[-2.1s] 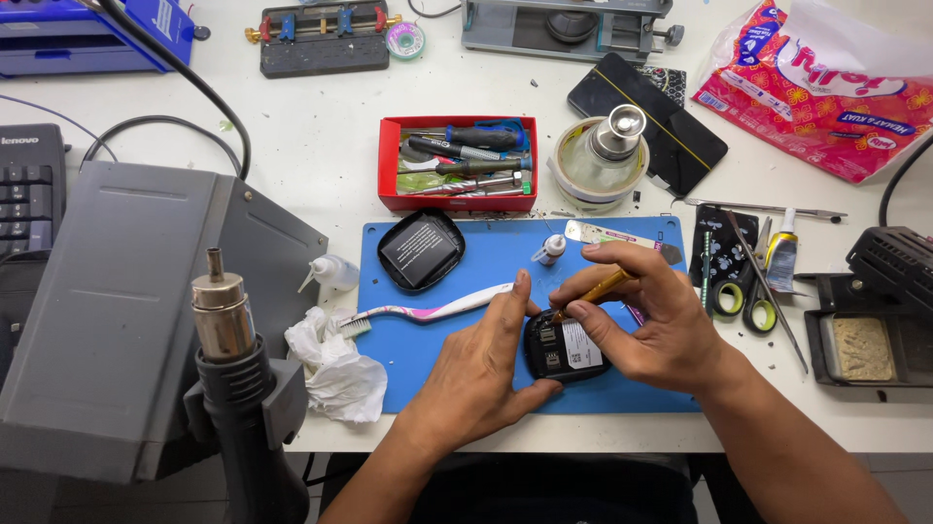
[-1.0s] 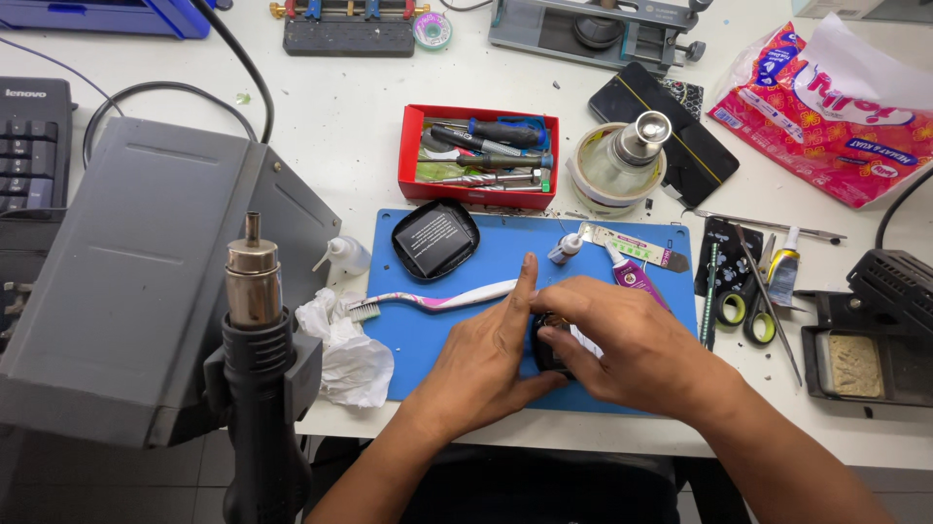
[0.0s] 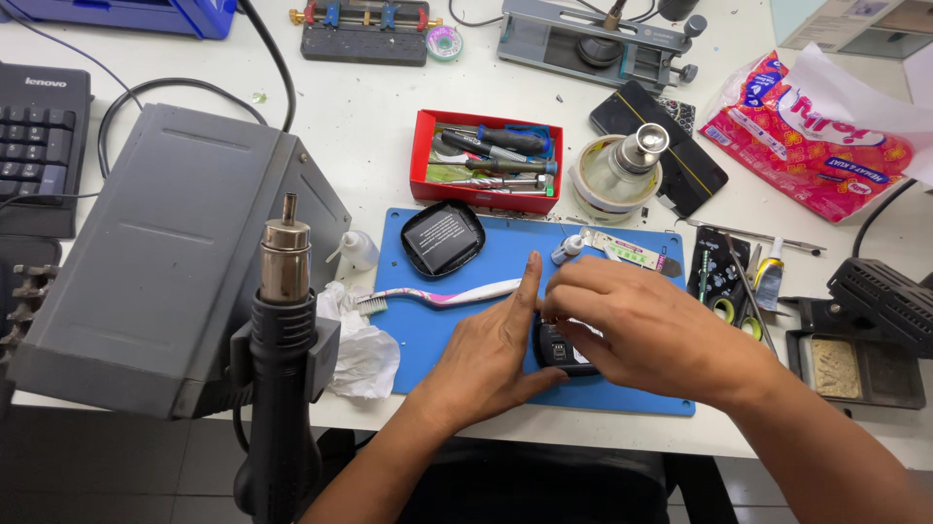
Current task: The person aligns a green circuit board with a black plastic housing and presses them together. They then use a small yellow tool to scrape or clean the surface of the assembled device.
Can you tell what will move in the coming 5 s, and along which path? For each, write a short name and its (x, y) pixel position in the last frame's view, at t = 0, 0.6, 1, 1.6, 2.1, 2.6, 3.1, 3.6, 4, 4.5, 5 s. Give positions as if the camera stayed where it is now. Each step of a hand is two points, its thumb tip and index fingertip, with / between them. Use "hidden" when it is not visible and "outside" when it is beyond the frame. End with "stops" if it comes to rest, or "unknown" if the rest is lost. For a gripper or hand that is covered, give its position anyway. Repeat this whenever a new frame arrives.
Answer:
small yellow-gold precision screwdriver: (568, 306) (565, 304) (563, 303) hidden hidden hidden (605, 294) (654, 273) (656, 276) (693, 275) (693, 279)
left hand: (560, 375)/(533, 255) (563, 376)/(537, 258) (564, 376)/(535, 254) (564, 377)/(533, 254) (564, 377)/(534, 256) (564, 376)/(535, 255) (563, 376)/(539, 256) (565, 381)/(561, 288) (588, 308)/(588, 297) (585, 276)/(584, 292) (578, 287)/(578, 307)
right hand: (558, 322)/(551, 318) (562, 320)/(550, 305) (550, 319)/(569, 300) (555, 324)/(555, 302) (554, 320)/(552, 293) (558, 322)/(552, 296) (574, 323)/(570, 254) (625, 282)/(660, 234) (625, 284)/(665, 243) (671, 276)/(721, 244) (672, 283)/(723, 245)

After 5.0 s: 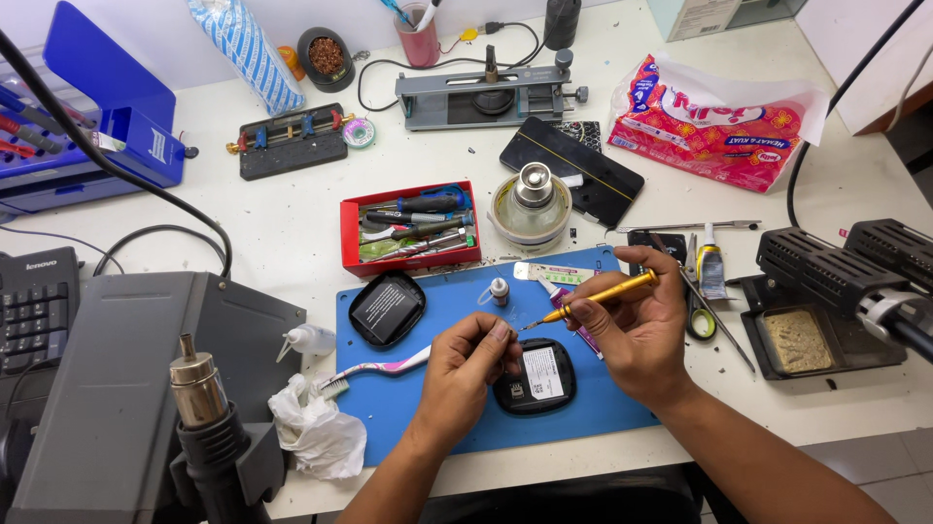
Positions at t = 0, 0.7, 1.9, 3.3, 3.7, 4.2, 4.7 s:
small yellow-gold precision screwdriver: (595, 298) (592, 302) (594, 305) (602, 299) (580, 307) (556, 308) (521, 323)
left hand: (504, 327)/(512, 345) (509, 332)/(517, 351) (509, 331)/(517, 352) (499, 332)/(507, 342) (542, 410)/(505, 338) (541, 420)/(508, 340) (533, 417)/(511, 339)
right hand: (576, 307)/(614, 259) (574, 310)/(609, 261) (575, 313)/(615, 264) (582, 304)/(626, 243) (553, 324)/(576, 259) (535, 320)/(551, 257) (528, 333)/(493, 301)

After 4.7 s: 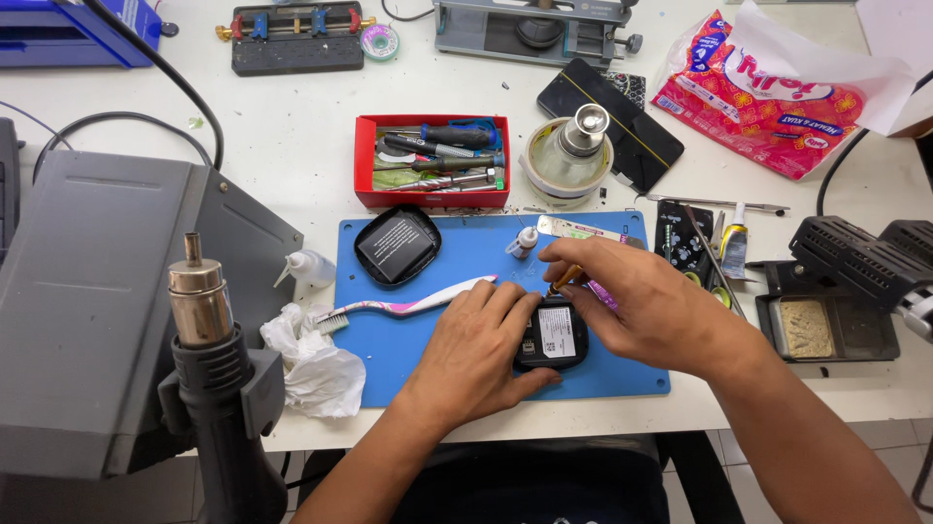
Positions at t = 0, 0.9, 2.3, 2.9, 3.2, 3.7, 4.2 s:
left hand: (549, 376)/(539, 294) (548, 378)/(535, 260) stops
right hand: (569, 289)/(542, 249) (549, 285)/(547, 273) (558, 288)/(559, 273) (548, 286)/(555, 276) (558, 292)/(551, 276) (552, 290)/(556, 274) (560, 294)/(559, 279)

